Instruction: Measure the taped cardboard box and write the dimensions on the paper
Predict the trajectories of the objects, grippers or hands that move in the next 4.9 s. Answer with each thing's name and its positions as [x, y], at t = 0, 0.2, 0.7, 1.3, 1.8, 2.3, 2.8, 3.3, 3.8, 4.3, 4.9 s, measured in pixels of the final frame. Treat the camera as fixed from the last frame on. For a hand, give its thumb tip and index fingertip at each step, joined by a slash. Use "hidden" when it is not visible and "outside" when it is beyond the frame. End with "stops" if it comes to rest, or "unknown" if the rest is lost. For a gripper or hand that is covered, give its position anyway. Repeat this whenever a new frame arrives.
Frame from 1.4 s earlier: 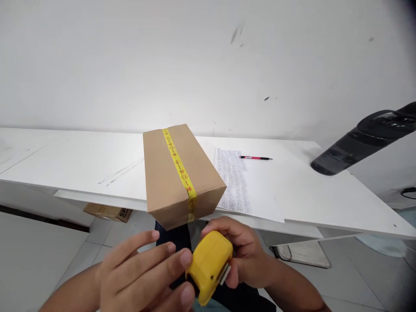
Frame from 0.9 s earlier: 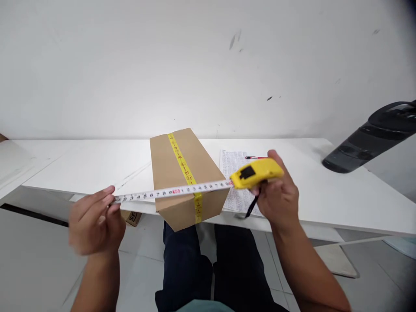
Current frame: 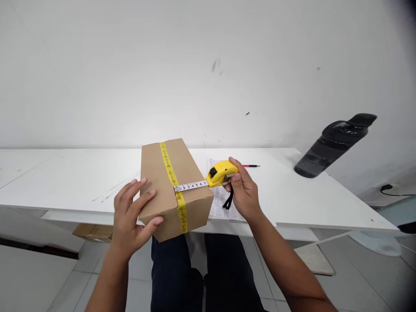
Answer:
cardboard box with yellow tape: [174, 189] [174, 188] [176, 188] [158, 158] stops
yellow tape measure: [222, 173] [222, 172] [223, 176] [224, 176] [249, 249] [253, 223] [221, 173] [213, 168] stops
red and black pen: [248, 166] [248, 166] [248, 166] [248, 166] [248, 166] [248, 166] [240, 160] [253, 157] [238, 175] stops
handwritten sheet of paper: [228, 192] [228, 192] [228, 192] [228, 192] [228, 192] [228, 192] [246, 184] [222, 186] [216, 188] stops
left hand: [160, 214]/[155, 190] [160, 210]/[156, 189] [158, 209]/[160, 194] [176, 185]/[173, 184] [250, 290]/[237, 255] [263, 231]/[263, 219] [229, 177]/[225, 176] [217, 158]/[215, 164] [213, 156]/[213, 163] [215, 157]/[214, 163] [216, 158]/[214, 164]
right hand: [232, 174]/[225, 159] [233, 174]/[225, 159] [233, 178]/[227, 162] [236, 178]/[230, 162] [265, 252]/[253, 232] [274, 196]/[267, 187] [253, 168]/[250, 167] [249, 158]/[249, 158] [223, 176]/[223, 175] [226, 177]/[227, 180] [227, 178]/[227, 181]

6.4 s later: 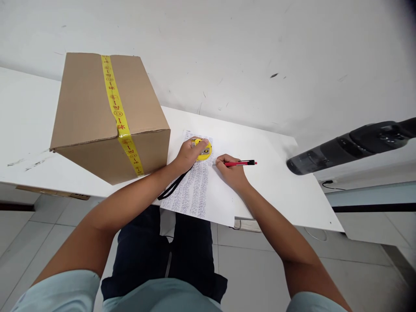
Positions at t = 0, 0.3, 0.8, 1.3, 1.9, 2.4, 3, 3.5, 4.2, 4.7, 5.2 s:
cardboard box with yellow tape: [110, 116] [110, 116] [110, 116] [110, 116] [110, 116] [110, 116] [110, 116] [110, 116] [110, 116] [100, 126] [151, 158]
yellow tape measure: [203, 149] [203, 149] [203, 150] [222, 199] outside [92, 309] [204, 114] [180, 116] [170, 218] [214, 195] [248, 187]
red and black pen: [237, 163] [237, 163] [241, 161] [213, 163] stops
left hand: [211, 139]/[205, 144] [211, 139]/[204, 145] [210, 140]/[206, 145] [235, 216]/[231, 183] unknown
right hand: [217, 163]/[217, 166] [217, 163]/[217, 167] [225, 152]/[222, 153] [226, 156]/[221, 144] outside/[158, 253] outside/[99, 258] [215, 104]/[215, 85] [190, 116]/[190, 91] [186, 219]/[184, 181] [218, 195]/[213, 183] [256, 185]/[252, 180]

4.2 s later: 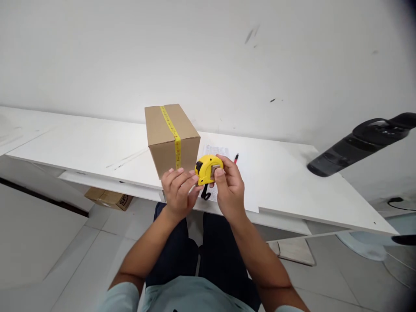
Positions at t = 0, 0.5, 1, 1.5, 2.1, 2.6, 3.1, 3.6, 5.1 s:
cardboard box with yellow tape: [171, 140] [170, 135] [197, 145] [199, 153] [199, 153] [199, 153] [199, 153] [199, 153] [196, 173]
yellow tape measure: [209, 170] [237, 183] [269, 182] [288, 164] [274, 153] [268, 138] [268, 139] [276, 176] [179, 225]
left hand: [203, 189]/[200, 179] [207, 141]/[193, 115] [191, 164]/[195, 146] [170, 174]/[170, 163] [157, 168]/[158, 163] [150, 159]/[155, 145] [156, 160]/[155, 147] [172, 188]/[172, 190] [198, 121]/[192, 125]
right hand: [217, 168]/[214, 157] [239, 179]/[236, 177] [274, 177]/[273, 177] [291, 167]/[287, 161] [275, 161]/[286, 146] [269, 144]/[277, 130] [270, 145]/[278, 131] [273, 184]/[291, 159] [187, 237]/[182, 218]

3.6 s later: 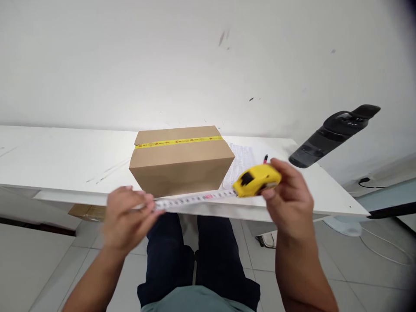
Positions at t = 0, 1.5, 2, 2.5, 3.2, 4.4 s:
cardboard box with yellow tape: [181, 160] [178, 181] [165, 140] stops
yellow tape measure: [257, 180] [163, 245] [214, 226] [236, 206] [239, 173] [215, 216]
left hand: [156, 202]/[154, 205] [179, 128]/[173, 131] unknown
right hand: [255, 188]/[270, 162] [174, 256]/[165, 238] [223, 244]/[228, 203] [245, 215]/[247, 184] [242, 180]/[243, 158] [224, 223]/[221, 198]

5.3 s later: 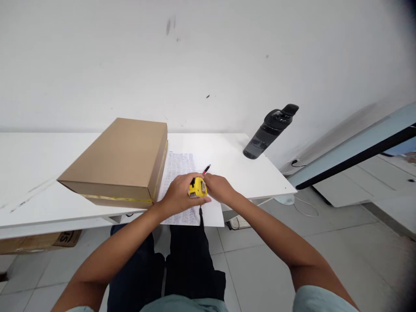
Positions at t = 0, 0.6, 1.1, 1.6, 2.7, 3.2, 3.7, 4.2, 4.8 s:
yellow tape measure: [198, 187] [168, 161] [170, 165] [171, 163] [173, 165] [173, 165] [173, 165] [174, 165] [176, 169]
red and black pen: [205, 172] [202, 163] [205, 165] stops
handwritten sheet of paper: [190, 190] [180, 188] [177, 191] [181, 187] [182, 188] [182, 188] [182, 188] [182, 188] [184, 192]
left hand: [209, 199]/[203, 178] [174, 156]/[168, 156] [171, 153]/[176, 162] [173, 155]/[173, 159] [175, 157]/[175, 162] [176, 156]/[176, 162] [176, 156]/[176, 162] [176, 157]/[177, 162] [180, 163]/[178, 163]
right hand: [205, 183]/[199, 176] [196, 166]/[200, 167] [192, 162]/[193, 167] [185, 166]/[196, 175] [185, 170]/[195, 178] [187, 168]/[198, 176] stops

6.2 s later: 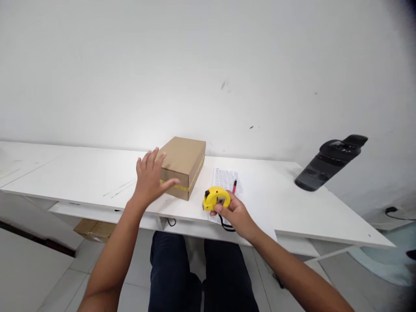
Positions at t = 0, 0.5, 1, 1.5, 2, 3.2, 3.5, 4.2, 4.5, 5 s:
cardboard box with yellow tape: [181, 166] [183, 169] [202, 177] [202, 177] [202, 177] [202, 177] [202, 177] [196, 178] [193, 175] [182, 178]
yellow tape measure: [216, 199] [240, 194] [249, 197] [264, 177] [245, 179] [247, 182] [271, 204] [251, 205] [255, 200] [243, 210]
left hand: [179, 179]/[166, 153] [191, 183]/[180, 170] [232, 221]/[230, 204] [146, 173]/[144, 166] [161, 182]/[164, 177] [157, 181]/[157, 180] [155, 214]/[156, 220] [237, 196]/[234, 175] [207, 202]/[214, 194] [183, 218]/[185, 209]
right hand: [212, 202]/[211, 194] [238, 194]/[236, 192] [249, 201]/[237, 193] [259, 184]/[262, 176] [242, 185]/[243, 172] [244, 187]/[246, 175] [268, 216]/[264, 199] [249, 205]/[250, 201] [253, 201]/[255, 198] [242, 218]/[241, 203]

